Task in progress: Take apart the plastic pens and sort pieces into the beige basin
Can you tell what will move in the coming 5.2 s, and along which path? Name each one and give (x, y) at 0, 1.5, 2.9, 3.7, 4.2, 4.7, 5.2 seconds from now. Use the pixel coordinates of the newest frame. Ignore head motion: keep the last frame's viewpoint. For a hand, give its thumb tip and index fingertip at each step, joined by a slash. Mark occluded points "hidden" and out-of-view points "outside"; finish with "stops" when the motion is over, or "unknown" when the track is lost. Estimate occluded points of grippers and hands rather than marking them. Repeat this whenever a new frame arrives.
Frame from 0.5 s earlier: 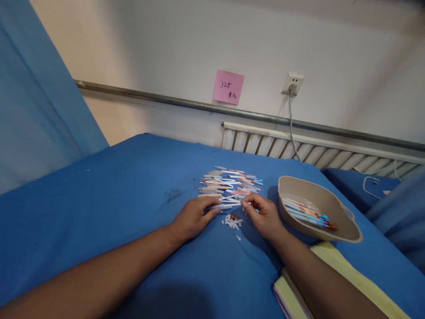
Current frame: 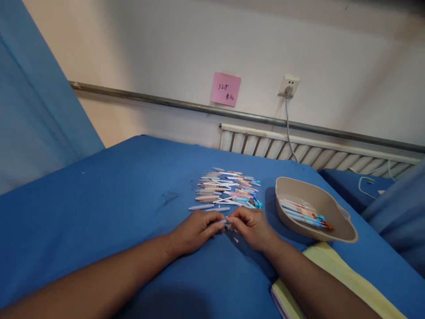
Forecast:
light blue pen barrel: (218, 222) (215, 229) (221, 226) (219, 226) (213, 231) (216, 230) (215, 221)
white pen refill: (227, 221) (230, 216) (245, 208) (243, 208) (235, 212) (230, 218) (229, 209)
left hand: (225, 225)/(226, 230) (226, 219)/(227, 232) (227, 224)/(228, 233) (227, 223)/(228, 232) (227, 221)/(226, 231) (229, 225)/(225, 232) (227, 217)/(224, 220)
right hand: (229, 220)/(230, 226) (236, 207)/(236, 213) (257, 193)/(255, 201) (255, 193)/(250, 199) (246, 200)/(238, 205) (236, 210)/(225, 211) (257, 200)/(255, 201)

